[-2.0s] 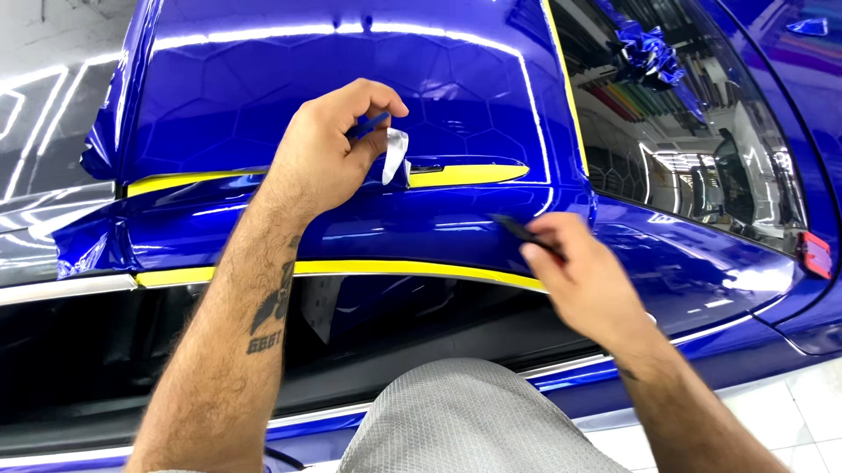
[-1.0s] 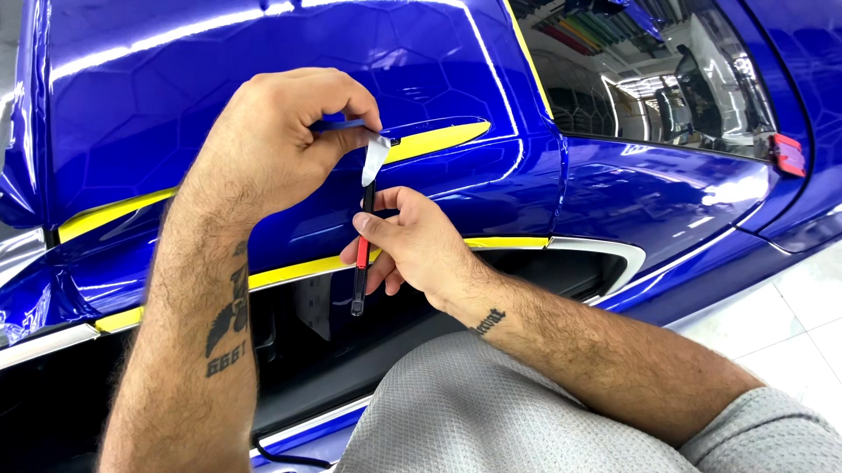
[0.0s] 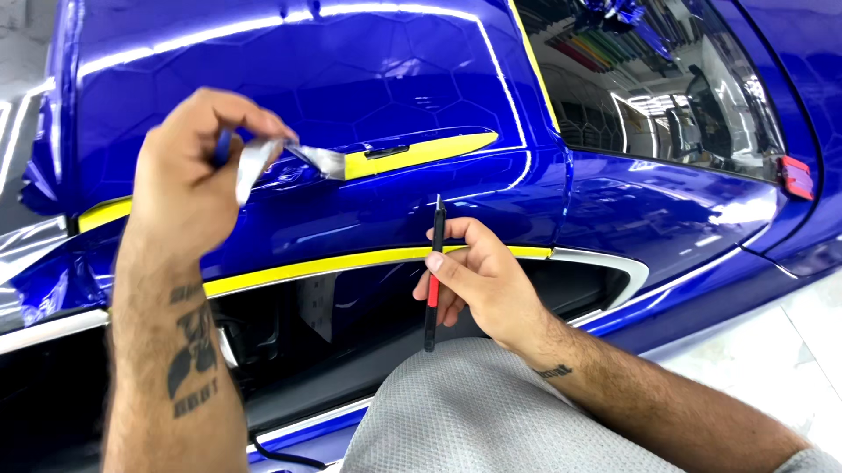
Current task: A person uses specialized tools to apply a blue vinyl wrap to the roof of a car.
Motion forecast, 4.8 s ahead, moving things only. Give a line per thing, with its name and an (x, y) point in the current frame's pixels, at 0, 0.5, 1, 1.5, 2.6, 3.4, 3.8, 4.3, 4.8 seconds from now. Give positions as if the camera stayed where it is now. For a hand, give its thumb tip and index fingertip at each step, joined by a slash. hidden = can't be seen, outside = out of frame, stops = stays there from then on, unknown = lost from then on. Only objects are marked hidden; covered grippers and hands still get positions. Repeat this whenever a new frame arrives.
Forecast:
black and red craft knife: (434, 276) (486, 287) (516, 302) (512, 281) (234, 249) (229, 257) (145, 245) stops
blue vinyl offcut strip with white backing: (295, 150) (210, 136) (238, 151) (259, 164) (200, 197) (182, 192) stops
small blue squeegee: (224, 146) (81, 84) (175, 79) hidden (36, 191) (57, 211) (62, 208) (56, 210) (56, 211)
left hand: (272, 141)/(272, 125) (139, 82)/(129, 65) (207, 81)/(193, 98) (186, 244)/(126, 181) (88, 225)/(63, 213) (88, 239)/(83, 219) (97, 236)/(89, 220) (91, 238)/(76, 232) (93, 237)/(77, 230)
right hand: (430, 257)/(428, 244) (483, 277)/(480, 257) (513, 288)/(506, 268) (521, 291)/(517, 281) (217, 251)/(211, 240) (229, 256)/(212, 251) (164, 244)/(146, 240) (162, 241)/(144, 239) (157, 245)/(142, 231)

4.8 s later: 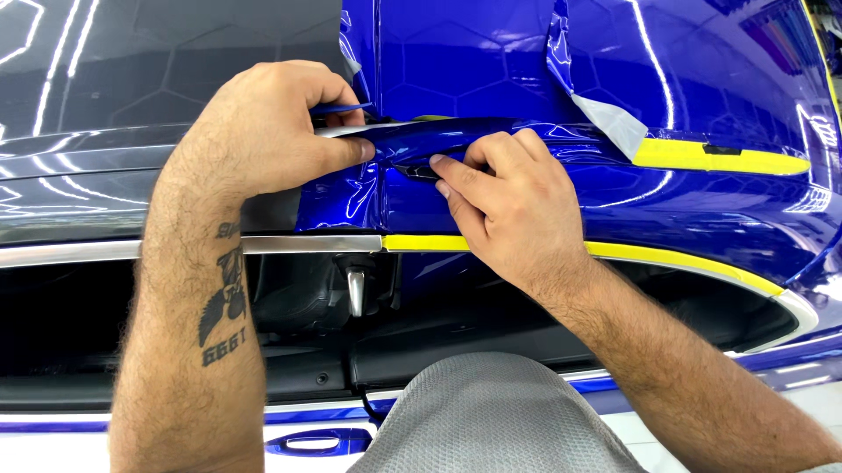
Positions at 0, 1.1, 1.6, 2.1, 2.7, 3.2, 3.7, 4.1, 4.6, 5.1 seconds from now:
black and red craft knife: (429, 173) (433, 174) (449, 177) (471, 178) (493, 180) (513, 181) (541, 184) (556, 185) (572, 186) (585, 187)
blue vinyl offcut strip with white backing: (474, 131) (469, 137) (465, 141) (469, 144) (477, 143) (478, 144) (482, 145) (485, 148) stops
small blue squeegee: (339, 109) (331, 111) (327, 113) (323, 113) (321, 115) (320, 116) (319, 120) stops
left hand: (366, 150)/(347, 137) (360, 150)/(345, 135) (354, 154)/(340, 138) (351, 154)/(336, 139) (353, 159)/(339, 141) (354, 158)/(341, 139) (356, 160)/(336, 144) (358, 162)/(338, 150) stops
right hand: (443, 178)/(436, 159) (448, 178)/(442, 160) (465, 181)/(459, 164) (486, 180)/(480, 165) (509, 182)/(505, 165) (526, 184)/(525, 168) (555, 187)/(552, 170) (570, 189)/(569, 171) (587, 192)/(587, 174) (598, 192)/(597, 175)

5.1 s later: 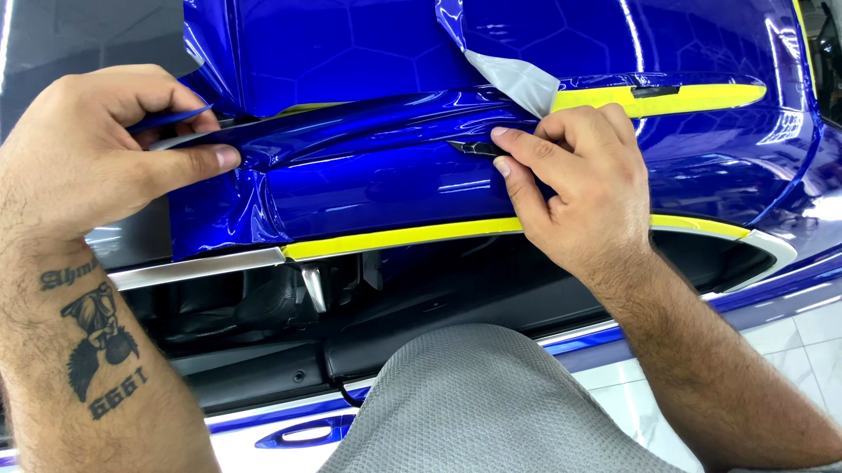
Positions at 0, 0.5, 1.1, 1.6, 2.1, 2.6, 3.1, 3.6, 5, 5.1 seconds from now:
black and red craft knife: (489, 150) (503, 149) (548, 152) (571, 156) (582, 157) (599, 157) (607, 157) (617, 157) (639, 152) (640, 152)
blue vinyl offcut strip with white backing: (382, 120) (381, 120) (380, 120) (379, 122) (379, 123) (373, 127) (373, 127) (371, 128) (358, 133) (358, 133)
small blue squeegee: (170, 120) (168, 120) (166, 121) (163, 121) (162, 124) (158, 127) (154, 128) (151, 130) (139, 137) (139, 136)
left hand: (236, 155)/(208, 147) (236, 151)/(210, 142) (236, 151)/(205, 143) (233, 150)/(204, 141) (233, 153)/(204, 142) (231, 156)/(201, 142) (227, 158)/(199, 144) (225, 159)/(199, 146) (212, 165)/(189, 153) (212, 165)/(189, 153)
right hand: (505, 154)/(501, 134) (517, 151)/(515, 133) (527, 152)/(538, 130) (533, 157)/(580, 122) (545, 157)/(588, 122) (558, 156)/(603, 121) (566, 153)/(612, 120) (576, 154)/(623, 122) (598, 152)/(641, 117) (597, 152)/(642, 117)

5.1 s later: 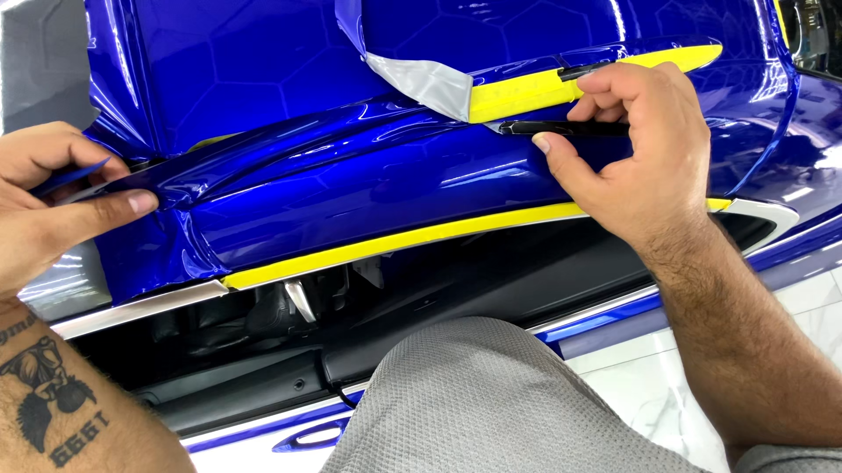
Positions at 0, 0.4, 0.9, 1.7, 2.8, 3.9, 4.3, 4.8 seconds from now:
black and red craft knife: (587, 127) (593, 120) (599, 111) (696, 150) (665, 245) (638, 254) (654, 281) (573, 279)
blue vinyl offcut strip with white backing: (305, 141) (304, 141) (301, 140) (299, 134) (378, 146) (212, 245) (2, 244) (95, 132)
small blue squeegee: (70, 176) (70, 179) (74, 178) (42, 192) hidden (140, 274) outside outside
left hand: (153, 194)/(127, 186) (152, 195)/(126, 187) (152, 195)/(125, 190) (156, 219)/(149, 177) (331, 179)/(355, 174) (172, 253)/(154, 243) outside outside
right hand: (544, 132)/(582, 90) (549, 128)/(586, 78) (554, 126)/(588, 67) (668, 146)/(673, 135) (631, 249)/(628, 235) (612, 259)/(603, 248) (626, 286)/(617, 270) (584, 289)/(567, 284)

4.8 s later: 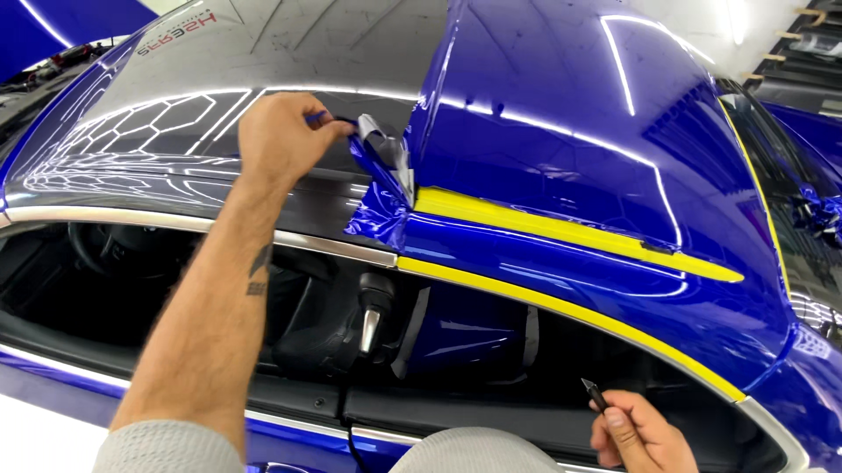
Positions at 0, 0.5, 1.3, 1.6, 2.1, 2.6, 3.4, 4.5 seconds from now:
black and red craft knife: (600, 401) (501, 359) (401, 268) (402, 267) (410, 260) (478, 333) (438, 297) (414, 275)
blue vinyl offcut strip with white backing: (382, 164) (372, 122) (375, 128) (375, 128) (375, 128) (370, 130) (387, 145) (385, 145)
small blue squeegee: (317, 118) (385, 191) (402, 184) (401, 185) (399, 183) (391, 184) (389, 213) (384, 208)
left hand: (357, 123)/(329, 135) (381, 184)/(421, 190) (403, 193)/(416, 191) (406, 193)/(416, 190) (405, 191)/(409, 190) (390, 196)/(397, 196) (399, 203)/(410, 203) (401, 197)/(403, 200)
right hand: (608, 411)/(593, 406) (496, 372)/(522, 327) (405, 241)/(409, 239) (404, 239)/(410, 238) (407, 233)/(411, 231) (481, 305)/(484, 297) (430, 280)/(433, 263) (404, 265)/(412, 250)

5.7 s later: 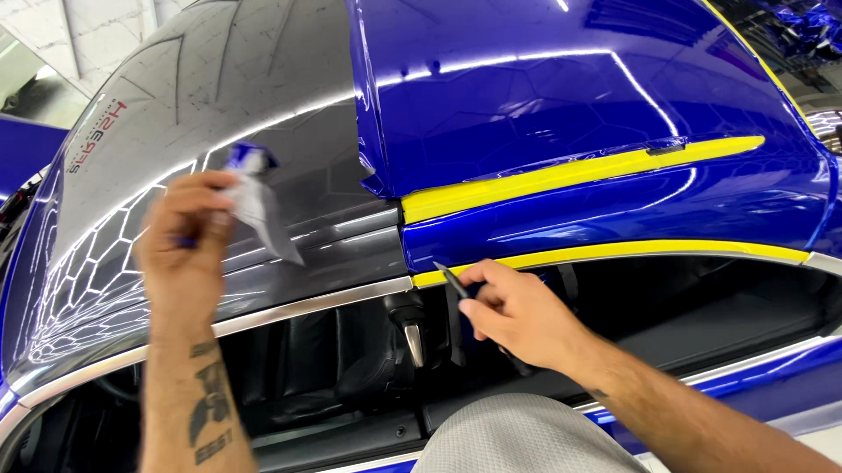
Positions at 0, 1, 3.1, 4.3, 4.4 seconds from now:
black and red craft knife: (482, 319) (479, 462) (685, 300) (491, 405) (441, 408)
blue vinyl offcut strip with white backing: (255, 197) (431, 430) hidden hidden hidden
small blue squeegee: (185, 242) (357, 454) hidden hidden hidden
left hand: (232, 207)/(225, 206) (414, 446)/(404, 397) (416, 344)/(418, 346) (473, 407)/(484, 420) (432, 404)/(450, 406)
right hand: (464, 307)/(455, 294) (451, 429)/(446, 417) (679, 328)/(661, 314) (504, 388)/(485, 369) (480, 329)/(462, 303)

